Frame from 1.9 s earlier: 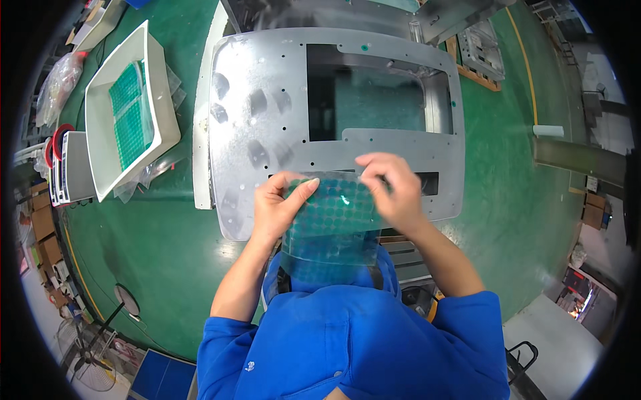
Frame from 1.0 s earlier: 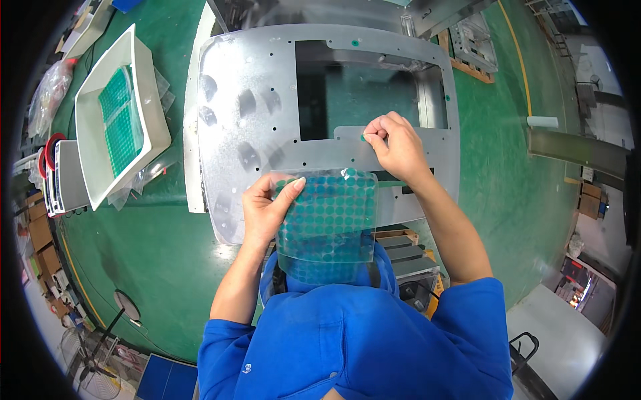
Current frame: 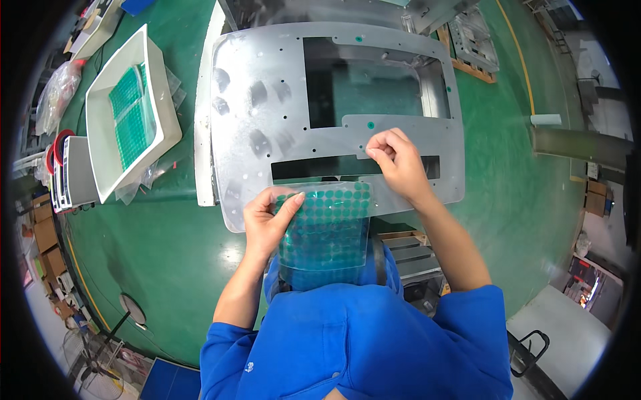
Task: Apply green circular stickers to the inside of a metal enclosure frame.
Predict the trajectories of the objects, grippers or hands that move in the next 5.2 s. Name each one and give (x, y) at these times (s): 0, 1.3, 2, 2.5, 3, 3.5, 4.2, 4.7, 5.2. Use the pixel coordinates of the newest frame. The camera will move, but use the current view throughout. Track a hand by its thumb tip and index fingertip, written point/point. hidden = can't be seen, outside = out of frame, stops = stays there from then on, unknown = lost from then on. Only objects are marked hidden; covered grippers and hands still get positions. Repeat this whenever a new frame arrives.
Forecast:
clear sheet of green dot stickers: (324, 230) (318, 231) (337, 240) (336, 238) (336, 236) (298, 222) (254, 185) (260, 191) (263, 192)
left hand: (301, 199)/(298, 195) (290, 204)/(285, 199) (320, 204)/(317, 202) (316, 203)/(312, 202) (314, 200)/(310, 199) (256, 189)/(250, 183) (219, 154)/(217, 157) (224, 163)/(223, 166) (226, 163)/(224, 166)
right hand: (373, 151)/(373, 150) (360, 176)/(361, 166) (403, 196)/(405, 194) (408, 183)/(408, 182) (406, 184)/(409, 183) (338, 178)/(334, 169) (287, 126)/(286, 119) (298, 83)/(298, 83) (297, 83)/(299, 84)

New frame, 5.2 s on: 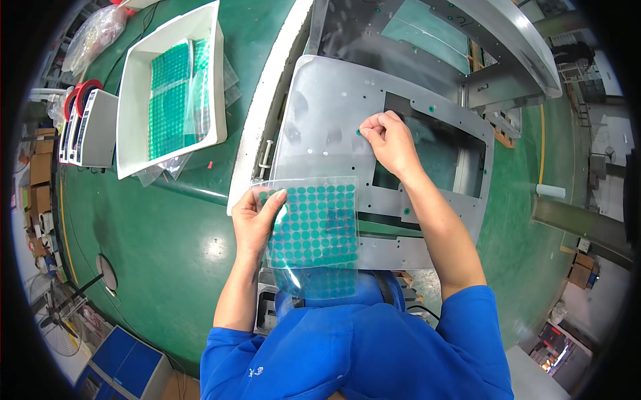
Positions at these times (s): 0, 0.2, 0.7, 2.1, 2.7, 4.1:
clear sheet of green dot stickers: (314, 230) (313, 229) (313, 231) (335, 36) outside (235, 100)
metal enclosure frame: (384, 166) (384, 166) (384, 166) (432, 77) (421, 42) (434, 77)
left hand: (283, 193)/(279, 194) (282, 192)/(278, 193) (281, 194)/(278, 195) outside outside (79, 143)/(90, 122)
right hand: (365, 131)/(366, 132) (365, 131)/(366, 131) (359, 132)/(368, 123) (511, 171)/(502, 163) (484, 114)/(480, 103) (422, 311)/(436, 295)

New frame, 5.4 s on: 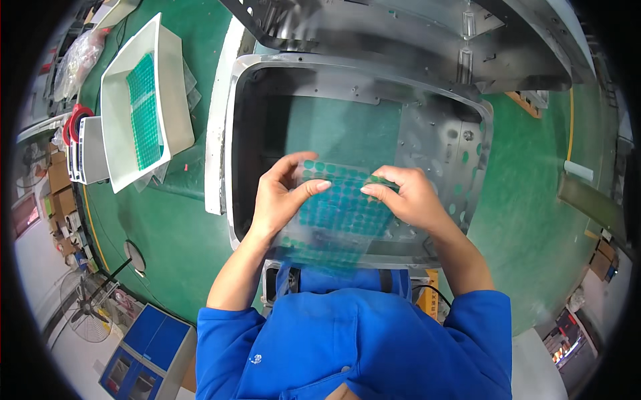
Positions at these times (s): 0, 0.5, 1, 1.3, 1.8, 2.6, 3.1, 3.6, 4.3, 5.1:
clear sheet of green dot stickers: (335, 210) (319, 225) (321, 214) (322, 205) (330, 209) (337, 213) (337, 211) (333, 207) (343, 217) (330, 212)
left hand: (326, 171)/(315, 170) (305, 186)/(299, 182) (307, 181)/(302, 177) (304, 172)/(300, 168) (310, 181)/(306, 182) (319, 186)/(316, 187) (318, 184)/(313, 187) (309, 177)/(306, 179) (323, 190)/(319, 186) (306, 178)/(301, 180)
right hand: (366, 192)/(370, 187) (352, 196)/(351, 188) (350, 182)/(351, 174) (349, 166)/(350, 162) (368, 97)/(369, 96) (366, 96)/(365, 95) (364, 96)/(365, 96) (369, 106)/(357, 94) (380, 194)/(382, 187) (417, 145)/(418, 144)

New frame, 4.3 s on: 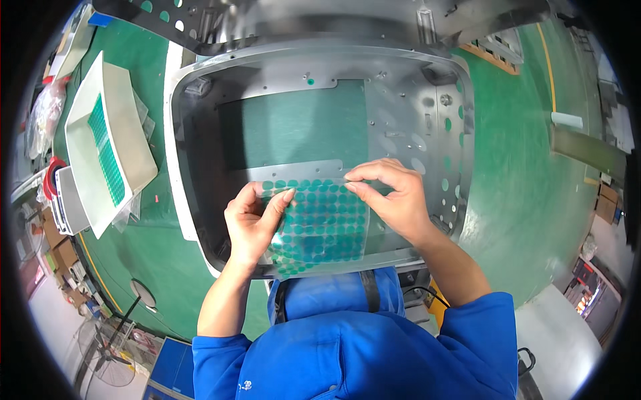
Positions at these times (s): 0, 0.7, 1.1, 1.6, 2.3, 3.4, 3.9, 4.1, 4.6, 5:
clear sheet of green dot stickers: (316, 222) (302, 218) (303, 217) (307, 215) (294, 233) (287, 288) (289, 287) (288, 287) (284, 288) (281, 289)
left hand: (287, 196)/(281, 192) (266, 186)/(263, 189) (268, 187)/(264, 189) (271, 186)/(268, 187) (247, 206)/(241, 201) (257, 262)/(250, 260) stops
right hand: (353, 187)/(353, 179) (392, 123)/(393, 122) (391, 125)/(391, 123) (389, 123)/(390, 123) (395, 114)/(404, 112) (313, 230)/(314, 230) (330, 164)/(330, 162) (330, 163)/(330, 163) (326, 165)/(328, 163) (311, 210)/(309, 198)

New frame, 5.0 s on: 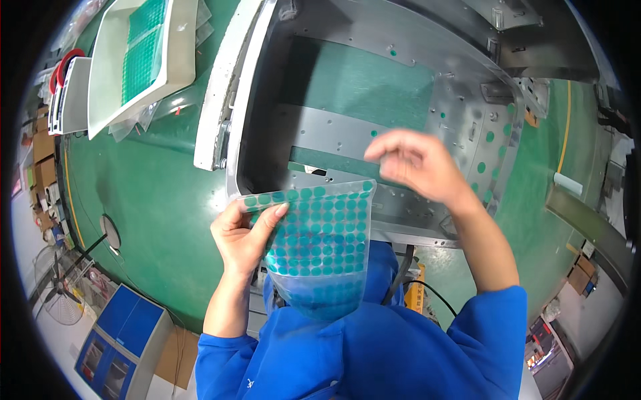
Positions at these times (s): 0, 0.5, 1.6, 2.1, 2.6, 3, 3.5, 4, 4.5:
clear sheet of green dot stickers: (319, 240) (324, 241) (317, 238) (306, 238) (294, 257) (288, 253) (261, 252) (265, 254) (267, 254)
left hand: (284, 209)/(275, 202) (287, 204)/(279, 199) (275, 200)/(266, 195) (263, 207)/(253, 200) (272, 222)/(267, 217) (249, 218)/(242, 214) (209, 234)/(201, 230) (212, 234)/(204, 229) (214, 234)/(207, 231)
right hand: (378, 161)/(377, 149) (389, 171)/(390, 169) (384, 156)/(385, 153) (387, 139)/(391, 132) (315, 208)/(312, 201) (332, 174)/(333, 171) (340, 176)/(340, 177) (339, 175)/(339, 175) (338, 178)/(338, 172)

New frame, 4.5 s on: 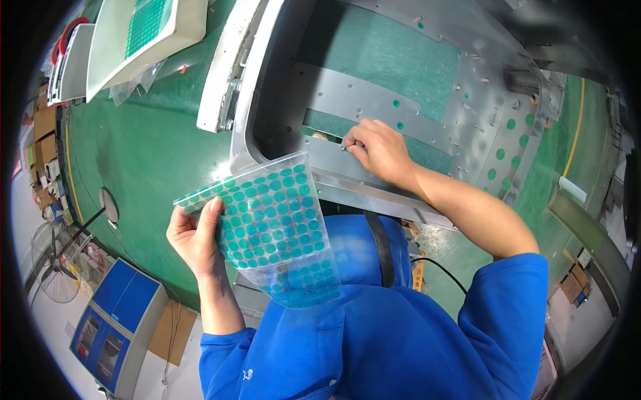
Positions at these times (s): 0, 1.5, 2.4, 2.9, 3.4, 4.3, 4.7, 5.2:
clear sheet of green dot stickers: (272, 226) (338, 189) (341, 190) (342, 190) (344, 188) (213, 206) (134, 115) (135, 104)
metal enclosure frame: (386, 98) (386, 98) (386, 98) (386, 98) (386, 98) (418, 114) (433, 79) (415, 67)
left hand: (214, 201)/(206, 197) (307, 175)/(307, 163) (310, 187)/(313, 167) (315, 187)/(309, 170) (311, 186)/(314, 163) (160, 184)/(157, 180) (146, 50)/(158, 36) (179, 23)/(198, 14)
right hand: (352, 148)/(353, 142) (326, 33)/(324, 32) (312, 31)/(315, 30) (313, 31)/(317, 31) (317, 28)/(320, 27) (372, 228)/(395, 223) unknown

